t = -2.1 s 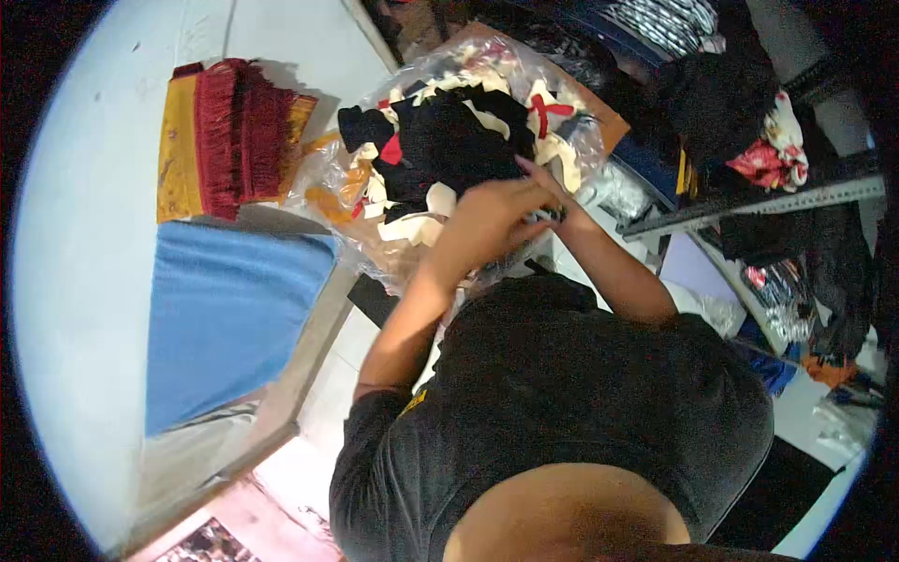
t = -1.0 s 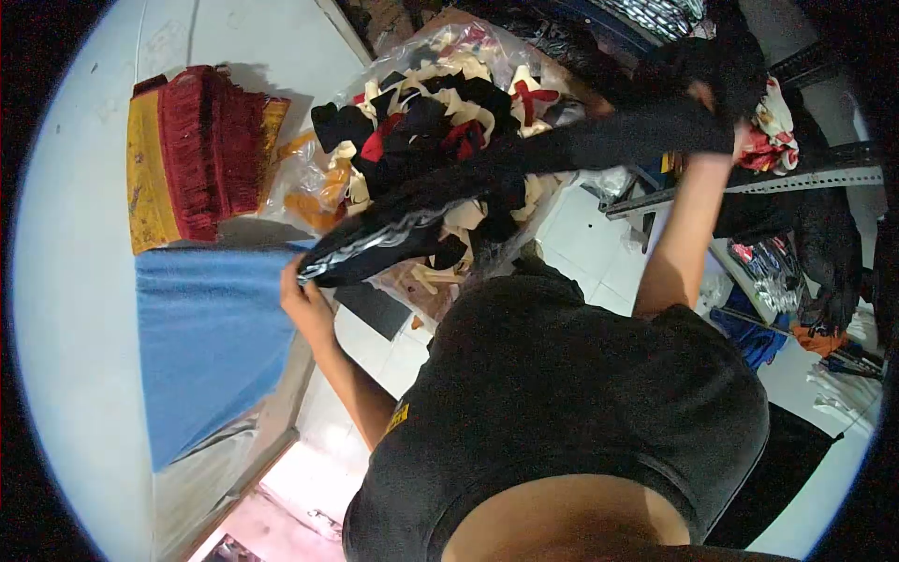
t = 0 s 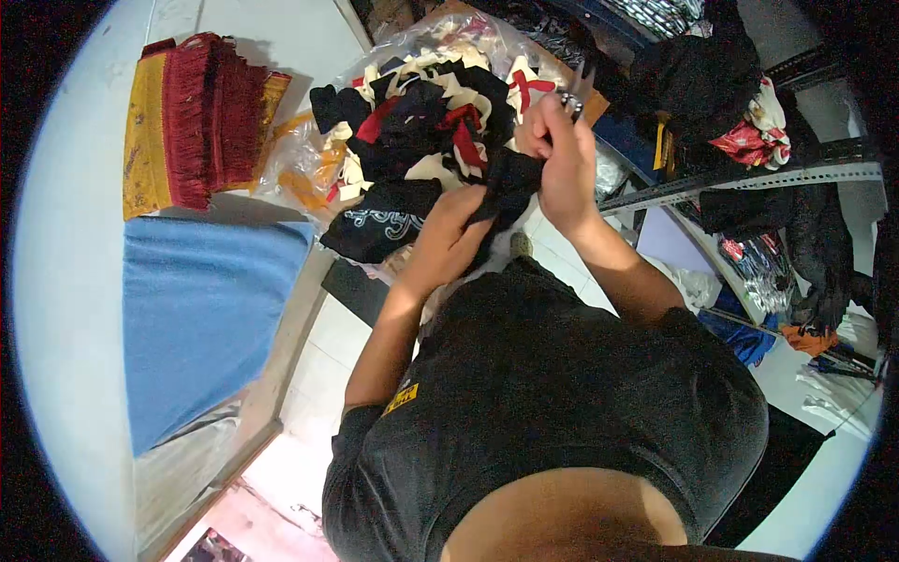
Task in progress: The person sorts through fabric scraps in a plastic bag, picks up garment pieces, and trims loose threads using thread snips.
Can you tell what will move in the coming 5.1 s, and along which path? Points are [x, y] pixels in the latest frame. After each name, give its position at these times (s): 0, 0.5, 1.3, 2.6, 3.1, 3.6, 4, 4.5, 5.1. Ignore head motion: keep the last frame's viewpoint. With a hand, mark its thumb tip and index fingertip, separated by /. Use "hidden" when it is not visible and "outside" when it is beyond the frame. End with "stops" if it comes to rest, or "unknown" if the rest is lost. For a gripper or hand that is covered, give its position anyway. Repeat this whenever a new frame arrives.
black garment piece with white print: [414, 215] [392, 225] [399, 215] stops
black thread snips: [576, 93] [554, 119] [503, 175] [488, 173] [488, 197] [477, 207] stops
left hand: [490, 216]/[494, 189] [455, 198]/[457, 201] [480, 210]/[479, 209] [465, 207]/[472, 222] [441, 194]/[451, 215] [448, 203]/[457, 221] [441, 207]/[451, 220] stops
right hand: [554, 99]/[547, 140] [540, 135]/[533, 165] [483, 191]/[484, 189] [473, 178]/[470, 183] [497, 207]/[495, 200] [480, 222]/[482, 200] [473, 225]/[479, 206] stops

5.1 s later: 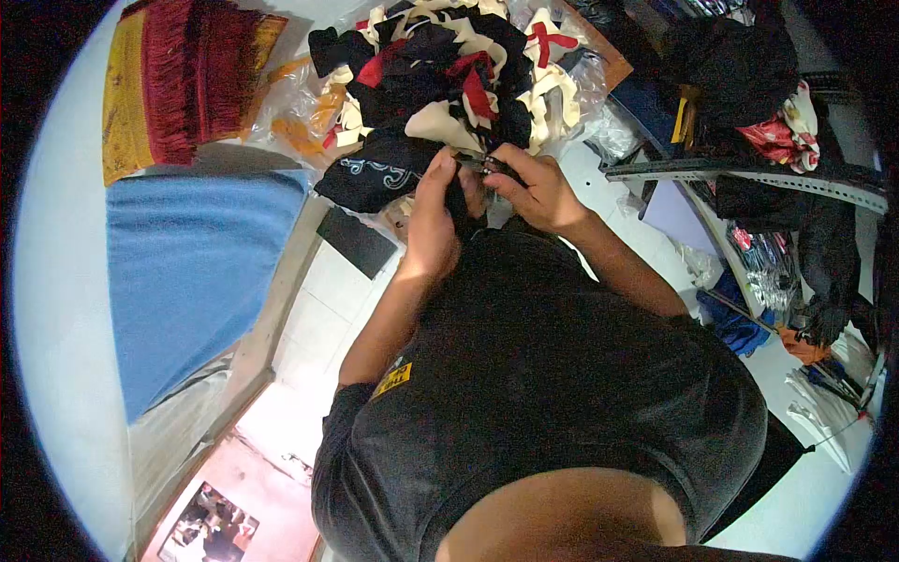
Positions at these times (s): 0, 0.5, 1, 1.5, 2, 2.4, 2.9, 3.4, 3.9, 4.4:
black thread snips: [486, 163] [487, 161] [510, 143] [508, 141] [492, 136] [488, 136] [487, 135] [486, 139] [481, 140] [475, 156]
left hand: [446, 158]/[461, 174] [444, 159]/[470, 169] [487, 154]/[494, 157] [486, 152]/[497, 160] [474, 151]/[487, 158] [471, 148]/[484, 157] [464, 147]/[477, 156] [469, 147]/[480, 157] [472, 146]/[485, 154] [464, 147]/[478, 158]
right hand: [486, 180]/[490, 166] [493, 173]/[495, 167] [513, 164]/[512, 156] [516, 154]/[514, 157] [497, 159]/[494, 142] [498, 151]/[490, 141] [495, 151]/[487, 144] [499, 156]/[496, 164] [488, 170]/[480, 165] [485, 172]/[472, 166]

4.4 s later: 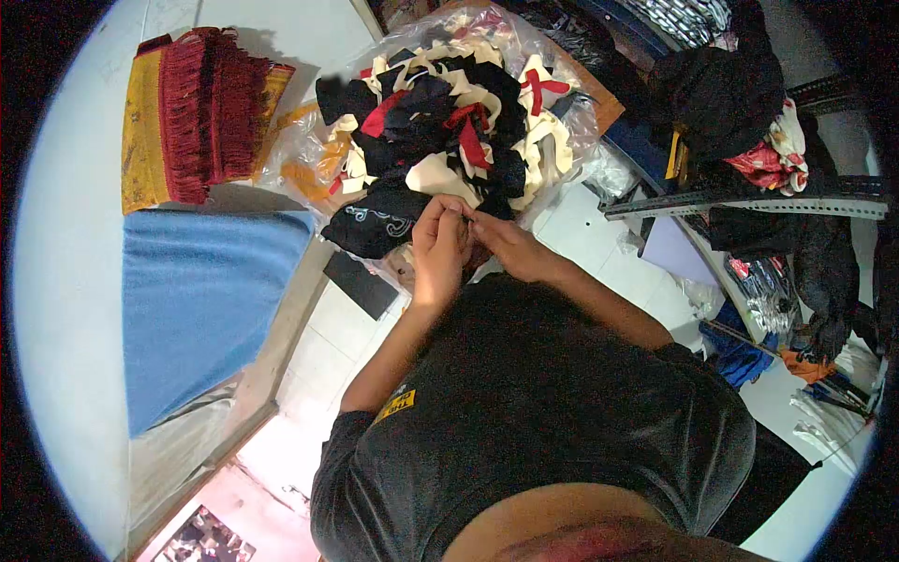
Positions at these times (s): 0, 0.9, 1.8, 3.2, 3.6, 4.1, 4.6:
black garment piece with white print: [393, 218] [407, 226] [407, 226] [422, 228] [406, 236] [420, 228] [426, 228]
black thread snips: [466, 211] [468, 211] [467, 216] [572, 102] outside hidden [566, 136]
left hand: [454, 206]/[467, 215] [581, 529]/[614, 466] [589, 509]/[610, 468] [385, 253]/[375, 244] [391, 255]/[385, 247] [421, 241]/[413, 234] [413, 238]/[407, 232]
right hand: [475, 226]/[465, 220] [476, 227]/[472, 245] [474, 234]/[472, 243] [575, 117]/[558, 110] outside unknown

